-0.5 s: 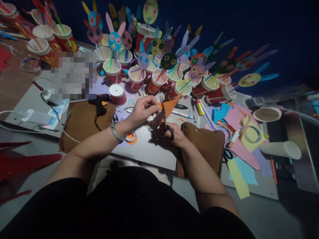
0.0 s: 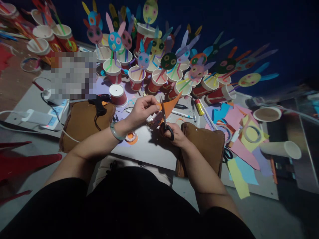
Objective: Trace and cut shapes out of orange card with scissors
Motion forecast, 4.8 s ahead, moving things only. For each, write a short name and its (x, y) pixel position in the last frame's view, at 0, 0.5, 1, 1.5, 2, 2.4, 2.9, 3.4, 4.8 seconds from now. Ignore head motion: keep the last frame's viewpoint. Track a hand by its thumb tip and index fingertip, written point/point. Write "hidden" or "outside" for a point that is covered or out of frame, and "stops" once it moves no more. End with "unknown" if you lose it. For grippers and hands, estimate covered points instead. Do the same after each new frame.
black-handled scissors: (164, 119) (164, 120) (164, 120) (164, 120) (164, 119) (164, 119) (165, 119) (196, 114) (182, 113)
orange card sheet: (169, 107) (169, 107) (171, 109) (172, 112) (172, 116) (172, 117) (170, 116) (161, 120) (154, 140)
small orange card circle: (159, 106) (159, 106) (159, 107) (158, 106) (158, 106) (158, 106) (160, 108) (160, 109) (158, 128)
left hand: (163, 105)/(156, 109) (162, 106)/(157, 109) (162, 105)/(155, 108) (162, 104)/(155, 107) (162, 104)/(154, 106) (160, 104)/(155, 106) (164, 108)/(158, 109) (162, 109)/(156, 110) (153, 143)/(152, 140)
right hand: (163, 132)/(164, 134) (162, 132)/(164, 135) (162, 133)/(164, 135) (163, 133)/(165, 135) (161, 133)/(164, 135) (162, 132)/(165, 135) (165, 129)/(166, 134) (210, 125)/(190, 134) (170, 116)/(173, 118)

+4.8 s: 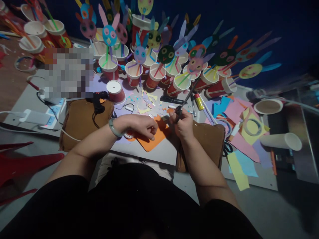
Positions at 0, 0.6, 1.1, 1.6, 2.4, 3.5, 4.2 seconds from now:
black-handled scissors: (181, 108) (180, 107) (180, 106) (178, 106) (166, 112) stops
orange card sheet: (154, 136) (164, 137) stops
small orange card circle: (157, 124) (166, 115) (165, 112) (165, 113) (162, 104) stops
left hand: (153, 139)/(151, 136) (170, 122)/(165, 118) (168, 113)/(161, 113) (166, 110)/(161, 115) (164, 106)/(158, 107) stops
right hand: (169, 111)/(172, 114) (166, 115)/(169, 116) (166, 115)/(167, 116) (166, 115)/(167, 117) (157, 128)/(160, 124) (159, 128)/(161, 127) (159, 127)/(161, 126)

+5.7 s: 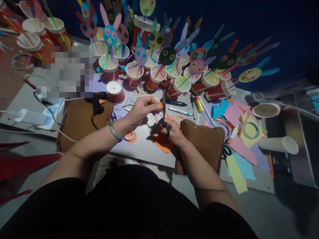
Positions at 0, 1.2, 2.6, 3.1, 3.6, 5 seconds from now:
black-handled scissors: (164, 114) (163, 115) (172, 110) (174, 109) (176, 108) (164, 116)
small orange card circle: (161, 106) (159, 105) (162, 109) (164, 119) (164, 116) (161, 106)
left hand: (163, 106)/(158, 109) (164, 105)/(156, 106) (165, 110)/(159, 112) (163, 120)/(161, 120) (168, 111)/(162, 116) (164, 108)/(158, 108)
right hand: (158, 128)/(162, 129) (157, 129)/(163, 130) (162, 120)/(166, 124) (162, 118)/(166, 121) (165, 117)/(167, 119) (159, 131)/(161, 130)

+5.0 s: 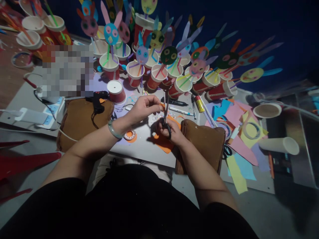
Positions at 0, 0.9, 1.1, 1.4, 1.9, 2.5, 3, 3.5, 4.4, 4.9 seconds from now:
black-handled scissors: (165, 116) (164, 116) (164, 116) (164, 116) (164, 116) (164, 115) (163, 115) (165, 114) (176, 109) (182, 108)
small orange card circle: (162, 106) (162, 106) (162, 106) (161, 106) (160, 106) (159, 105) (159, 105) (159, 103) (164, 117) (167, 114)
left hand: (165, 108)/(160, 108) (162, 108)/(158, 107) (163, 107)/(158, 107) (164, 108)/(158, 107) (164, 107)/(158, 107) (164, 106)/(157, 106) (163, 106)/(157, 106) (162, 105)/(157, 105) (167, 116)/(162, 120) (167, 119)/(164, 114)
right hand: (160, 130)/(162, 129) (160, 131)/(163, 130) (160, 131)/(163, 130) (159, 130)/(163, 130) (159, 130)/(163, 130) (158, 130)/(163, 130) (159, 130)/(164, 130) (159, 127)/(164, 130) (164, 118)/(167, 120) (169, 115)/(172, 119)

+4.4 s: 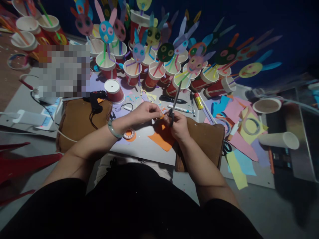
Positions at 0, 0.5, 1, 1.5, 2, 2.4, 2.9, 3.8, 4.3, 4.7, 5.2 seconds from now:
black-handled scissors: (174, 107) (180, 106) (177, 107) (176, 111) (179, 109) (180, 107) (172, 114) (176, 110) (169, 111) (165, 113) (166, 113)
small orange card circle: (162, 116) (166, 112) (164, 109) (160, 100) (166, 108) (165, 115) (159, 121) (168, 99) (164, 100) (164, 105) (165, 104)
left hand: (165, 115)/(160, 118) (165, 117)/(163, 112) (166, 110)/(160, 112) (162, 98)/(155, 102) (166, 108)/(163, 110) (162, 114)/(161, 117) (160, 118)/(156, 122) (171, 101)/(163, 101) (168, 100)/(162, 101) (167, 103)/(160, 105) (167, 104)/(161, 106)
right hand: (162, 116)/(165, 118) (167, 113)/(170, 117) (165, 115)/(166, 118) (163, 116)/(163, 118) (165, 115)/(165, 115) (167, 115)/(166, 116) (161, 123)/(164, 122) (162, 124)/(164, 116) (160, 126)/(162, 124) stops

